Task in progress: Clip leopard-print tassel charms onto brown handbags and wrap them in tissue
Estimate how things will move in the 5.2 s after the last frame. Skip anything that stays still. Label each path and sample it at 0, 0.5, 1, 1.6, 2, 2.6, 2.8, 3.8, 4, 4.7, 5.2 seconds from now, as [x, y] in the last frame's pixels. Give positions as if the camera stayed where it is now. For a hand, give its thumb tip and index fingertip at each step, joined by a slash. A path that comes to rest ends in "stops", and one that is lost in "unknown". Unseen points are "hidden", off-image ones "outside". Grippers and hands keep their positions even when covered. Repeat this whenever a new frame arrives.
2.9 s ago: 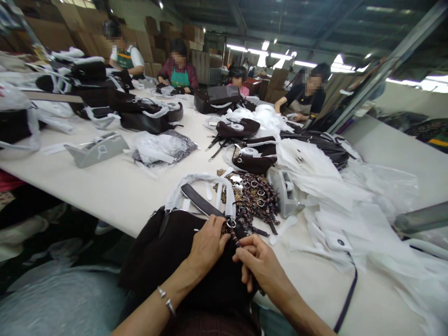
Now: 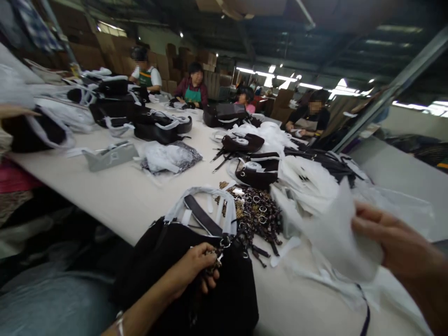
leopard-print tassel charm: [212, 265] [204, 245] [214, 259] [227, 253] [216, 261] [216, 261] [216, 261] [218, 255] [217, 255] [213, 266] [214, 259]
white tissue sheet: [336, 235] [182, 327] [216, 312] [202, 315] stops
bunch of clear plastic fasteners: hidden hidden hidden [297, 267] [291, 263] [303, 255] hidden hidden hidden hidden hidden
thin clear plastic fastener: hidden hidden hidden hidden hidden hidden [220, 238] [234, 257] [235, 260] [230, 257] [229, 257]
left hand: [220, 253]/[217, 259] [227, 238]/[222, 239] [216, 263]/[215, 258] [225, 257]/[231, 243] [276, 267]/[279, 265] [213, 225]/[211, 237] [211, 231]/[213, 243] [223, 262]/[221, 247] [225, 258]/[221, 252] [220, 257]/[221, 252] [220, 257]/[221, 254]
right hand: [347, 222]/[325, 222] [202, 283]/[210, 288] [247, 273]/[244, 259] [299, 270]/[293, 265] [297, 262]/[287, 259] [304, 260]/[299, 248] [285, 252]/[282, 238] [243, 263]/[242, 269] [245, 264]/[245, 268] [242, 262]/[240, 270] [237, 260]/[236, 268]

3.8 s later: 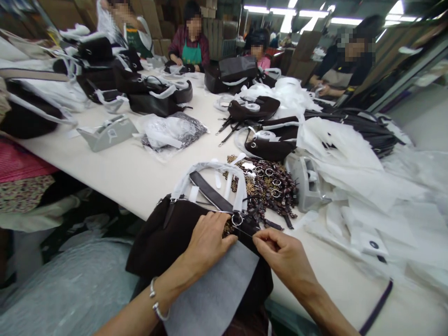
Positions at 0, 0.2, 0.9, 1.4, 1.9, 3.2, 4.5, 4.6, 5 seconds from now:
leopard-print tassel charm: [228, 229] [228, 229] [224, 239] [224, 233] [223, 237] [227, 232] [229, 235] stops
thin clear plastic fastener: [245, 232] [247, 235] [241, 232] [240, 232] [235, 231] [239, 216] stops
left hand: [234, 235]/[231, 222] [236, 232]/[231, 226] [231, 231]/[231, 227] [231, 232]/[231, 228] [226, 227]/[231, 229] [227, 207]/[228, 213] [232, 214]/[238, 208] [233, 216]/[237, 210] [236, 219]/[231, 214]
right hand: [256, 239]/[254, 244] [258, 239]/[257, 242] [254, 238]/[252, 246] [249, 235]/[247, 243] [242, 233]/[240, 237] [247, 219]/[244, 220] [240, 218]/[235, 217] [240, 219]/[235, 218] [238, 220]/[236, 222]

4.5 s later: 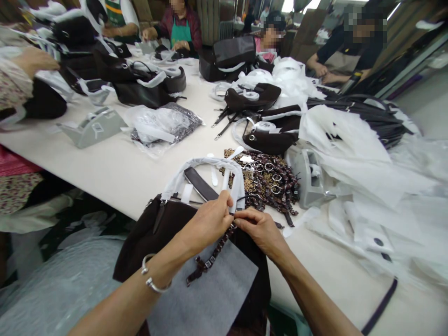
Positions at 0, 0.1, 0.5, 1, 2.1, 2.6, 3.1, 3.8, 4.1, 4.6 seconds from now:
thin clear plastic fastener: [233, 215] [233, 215] [233, 217] [232, 220] [231, 223] [232, 223] [232, 224] [233, 223] [234, 216] [241, 220]
left hand: [228, 215]/[234, 209] [229, 217]/[233, 211] [233, 220]/[227, 215] [226, 226]/[227, 229] [230, 225]/[230, 232] [227, 224]/[226, 234] [228, 226]/[226, 236] [233, 223]/[227, 232] [225, 218]/[229, 214] [238, 217]/[240, 222]
right hand: [236, 220]/[232, 218] [237, 221]/[232, 219] [235, 221]/[233, 223] [236, 221]/[234, 222] [235, 223]/[233, 221] [236, 224]/[233, 221] [236, 224]/[233, 220] [237, 218]/[237, 223] [246, 215]/[244, 220] [248, 219]/[250, 216]

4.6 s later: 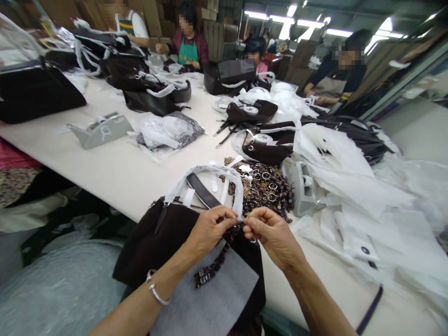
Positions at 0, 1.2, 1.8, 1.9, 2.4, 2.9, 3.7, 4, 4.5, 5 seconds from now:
leopard-print tassel charm: [228, 239] [229, 240] [230, 244] [230, 244] [231, 245] [234, 238] [225, 244] [229, 241] [215, 239] [220, 251]
white tissue sheet: [210, 297] [210, 297] [210, 297] [210, 297] [210, 297] [210, 297] [210, 297] [203, 310] [198, 303] [199, 308]
left hand: [238, 219]/[239, 224] [238, 219]/[241, 221] [238, 220]/[239, 227] [239, 221]/[240, 227] [238, 220]/[239, 228] [237, 221]/[239, 228] [217, 222]/[216, 233] [235, 252]/[226, 234] [215, 241]/[218, 236] [208, 259]/[222, 249]
right hand: [247, 220]/[249, 218] [245, 225]/[243, 219] [245, 222]/[247, 221] [245, 222]/[246, 221] [245, 222]/[246, 219] [241, 222]/[241, 222] [247, 248]/[245, 241] [244, 268]/[241, 268] [225, 280]/[233, 262] [235, 290]/[239, 287]

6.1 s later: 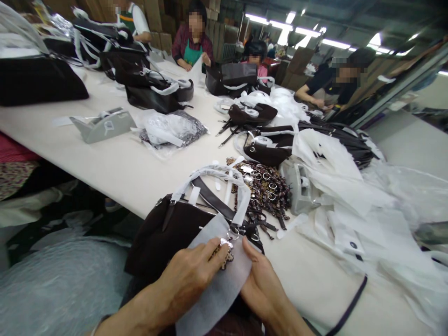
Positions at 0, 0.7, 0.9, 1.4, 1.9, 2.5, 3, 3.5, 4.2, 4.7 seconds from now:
white tissue sheet: [218, 284] [213, 283] [215, 289] [222, 259] [217, 282] [214, 278] [207, 284] [204, 282] [225, 247] hidden
left hand: [215, 262]/[231, 248] [225, 236]/[218, 230] [225, 247]/[228, 242] [233, 276]/[240, 270] [236, 249]/[234, 251] [232, 243]/[231, 244] [232, 257]/[229, 250] [230, 253]/[226, 252] [233, 246]/[230, 249] unknown
right hand: [241, 235]/[228, 239] [236, 237]/[231, 231] [236, 239]/[232, 235] [234, 236]/[229, 236] [237, 231]/[229, 232] [250, 262]/[240, 255] [231, 253]/[230, 256] [223, 249]/[224, 232] [322, 195]/[318, 201] [324, 202]/[319, 206]

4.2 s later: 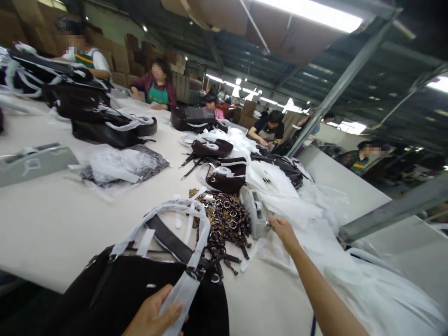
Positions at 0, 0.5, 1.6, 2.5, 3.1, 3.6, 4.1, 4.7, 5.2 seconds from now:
white tissue sheet: [178, 302] hidden outside outside outside outside outside outside hidden
piece of clear tape: [268, 220] [271, 226] [176, 293] hidden hidden hidden hidden hidden hidden
right hand: [270, 216]/[269, 222] [272, 223]/[270, 227] [183, 288]/[186, 288] [191, 297]/[186, 268] [179, 288]/[165, 288] outside outside/[141, 332] [173, 283]/[171, 273] [263, 215]/[264, 221]

